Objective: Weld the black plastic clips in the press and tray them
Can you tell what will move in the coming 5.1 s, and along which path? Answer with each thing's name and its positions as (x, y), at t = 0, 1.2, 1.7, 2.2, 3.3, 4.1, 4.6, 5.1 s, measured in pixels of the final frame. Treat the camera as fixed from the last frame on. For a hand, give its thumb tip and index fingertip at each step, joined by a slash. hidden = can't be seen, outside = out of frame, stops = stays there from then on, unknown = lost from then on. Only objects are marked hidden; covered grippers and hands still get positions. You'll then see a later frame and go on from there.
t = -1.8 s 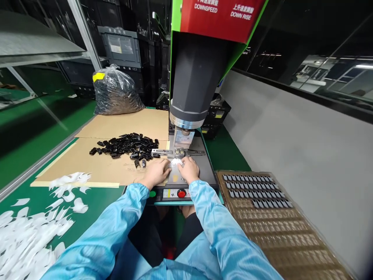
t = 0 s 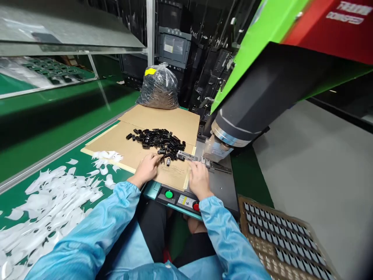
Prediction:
black plastic clip: (161, 159) hidden (175, 178) (179, 178) (208, 162) hidden hidden hidden
black plastic clip: (168, 162) (195, 168) (206, 163) hidden (212, 165) hidden hidden hidden
left hand: (156, 164)/(163, 156) (174, 173)/(176, 174) (175, 179)/(178, 177) (175, 181)/(179, 180) (195, 178)/(197, 166) (170, 195)/(180, 177) (170, 195)/(180, 177) (185, 181)/(188, 169)
right hand: (193, 171)/(188, 161) (196, 171)/(194, 166) (207, 167)/(208, 161) (208, 170)/(208, 162) (218, 182)/(219, 173) (226, 213)/(228, 197) (224, 212)/(227, 197) (224, 189)/(227, 179)

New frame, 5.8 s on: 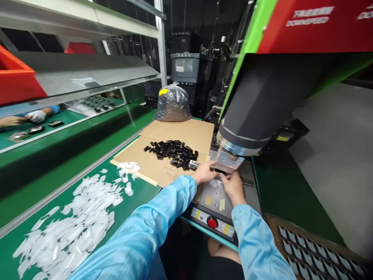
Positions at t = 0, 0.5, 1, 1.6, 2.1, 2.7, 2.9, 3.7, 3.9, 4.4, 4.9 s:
black plastic clip: (213, 169) (208, 184) (207, 189) (207, 189) (206, 189) (203, 187) (204, 186) (204, 190) (208, 197) (233, 218) outside
black plastic clip: (223, 173) (215, 187) (213, 191) (213, 193) (213, 193) (217, 193) (219, 193) (216, 193) (214, 199) (240, 226) hidden
left hand: (219, 175)/(219, 169) (212, 191)/(209, 183) (210, 195)/(207, 189) (210, 195)/(206, 190) (211, 196)/(206, 189) (202, 185)/(205, 182) (201, 185)/(205, 182) (205, 189)/(206, 185) (207, 195)/(205, 190) (207, 201)/(205, 198) (206, 200)/(204, 198)
right hand: (220, 173)/(225, 171) (213, 193)/(217, 186) (209, 197)/(213, 189) (209, 196)/(213, 191) (209, 196)/(214, 191) (213, 196)/(216, 188) (216, 195)/(217, 188) (216, 195)/(216, 189) (209, 200)/(212, 195) (230, 222)/(232, 214) outside

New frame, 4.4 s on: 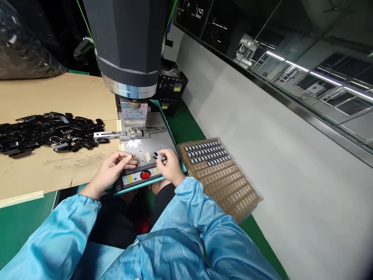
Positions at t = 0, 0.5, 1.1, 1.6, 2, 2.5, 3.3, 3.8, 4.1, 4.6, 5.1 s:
black plastic clip: (156, 156) (209, 164) (208, 161) (205, 160) (206, 164) (203, 166) (207, 161) (207, 161) (207, 161) (207, 161) hidden
black plastic clip: (163, 158) hidden hidden hidden hidden hidden (210, 160) (210, 160) (210, 160) (210, 160) hidden
small white plastic piece: hidden hidden hidden hidden hidden (132, 144) (138, 143) (125, 134) (129, 130) hidden hidden
small white plastic piece: hidden hidden hidden hidden hidden (138, 143) (141, 143) (146, 136) (144, 127) hidden hidden
left hand: (132, 158)/(132, 157) (132, 158)/(131, 158) (133, 157)/(132, 158) (133, 157)/(132, 157) (133, 157)/(132, 158) (133, 158)/(132, 157) (138, 146)/(138, 141) (123, 137)/(127, 132) (125, 133)/(128, 129) (136, 136)/(138, 127) (94, 146)/(92, 136)
right hand: (158, 161)/(158, 154) (207, 166)/(209, 164) (205, 163)/(206, 158) (202, 163)/(203, 162) (207, 163)/(208, 162) (202, 165)/(203, 162) (141, 143)/(138, 140) (150, 138)/(147, 138) (149, 131)/(145, 126) (146, 135)/(136, 126) (118, 140)/(110, 134)

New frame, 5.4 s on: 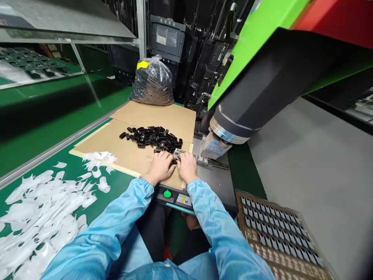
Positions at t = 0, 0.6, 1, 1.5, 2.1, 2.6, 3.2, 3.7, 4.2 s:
black plastic clip: (175, 161) (209, 164) (206, 162) (206, 164) (207, 161) hidden hidden (212, 166) (212, 163)
black plastic clip: hidden (179, 164) (186, 165) (200, 162) (202, 159) hidden hidden (196, 161) (202, 159)
left hand: (175, 165)/(174, 161) (178, 171)/(182, 167) (185, 168)/(186, 165) (205, 168)/(203, 159) (167, 195)/(180, 177) (167, 194)/(180, 177) (173, 195)/(180, 176) (204, 166)/(201, 152) (206, 162)/(205, 160)
right hand: (179, 161)/(178, 158) (208, 166)/(205, 161) (208, 167)/(205, 159) (207, 169)/(206, 159) (230, 216)/(227, 195) (230, 215)/(226, 194) (225, 204)/(224, 191) (207, 166)/(214, 156) (210, 164)/(209, 160)

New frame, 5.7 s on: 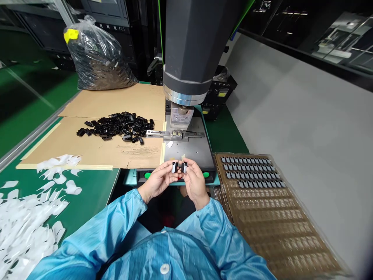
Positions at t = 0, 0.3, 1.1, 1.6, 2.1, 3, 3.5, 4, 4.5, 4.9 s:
black plastic clip: (184, 167) (187, 169) (241, 187) (240, 185) stops
black plastic clip: (175, 167) (178, 169) (237, 188) (234, 186) stops
small white plastic piece: hidden hidden hidden hidden hidden hidden (164, 148) (171, 144) (175, 134) hidden
small white plastic piece: hidden hidden (171, 146) (171, 146) (170, 146) (170, 144) (175, 146) (182, 149) (179, 133) hidden
left hand: (174, 165)/(178, 162) (175, 168)/(178, 163) (153, 152)/(149, 149) (151, 153)/(147, 150) (152, 151)/(150, 151) (154, 155)/(153, 154) (165, 152)/(163, 149) (171, 143)/(170, 146) (177, 136)/(178, 134) (178, 141)/(178, 132)
right hand: (187, 167)/(184, 159) (186, 171)/(186, 163) (237, 188)/(241, 184) (237, 188)/(239, 183) (232, 185)/(233, 181) (175, 145)/(169, 142) (178, 148)/(177, 149) (184, 146)/(185, 149) (184, 140)/(179, 131) (179, 140)/(178, 131)

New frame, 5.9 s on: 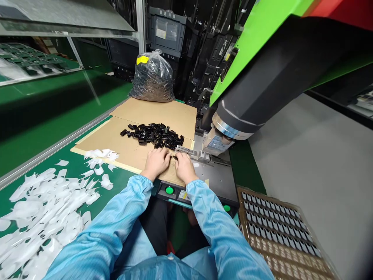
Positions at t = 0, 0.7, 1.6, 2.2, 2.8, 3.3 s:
black plastic clip: (175, 157) (208, 159) (210, 158) hidden hidden (211, 161)
black plastic clip: (168, 153) (185, 158) (206, 156) hidden hidden hidden
left hand: (170, 154)/(168, 154) (184, 161)/(183, 159) (191, 176)/(192, 161) (169, 191)/(180, 173) (192, 169)/(191, 156) unknown
right hand: (178, 160)/(174, 158) (208, 161)/(207, 156) (219, 188)/(220, 175) (229, 209)/(228, 192) (217, 173)/(222, 162) (207, 160)/(214, 153)

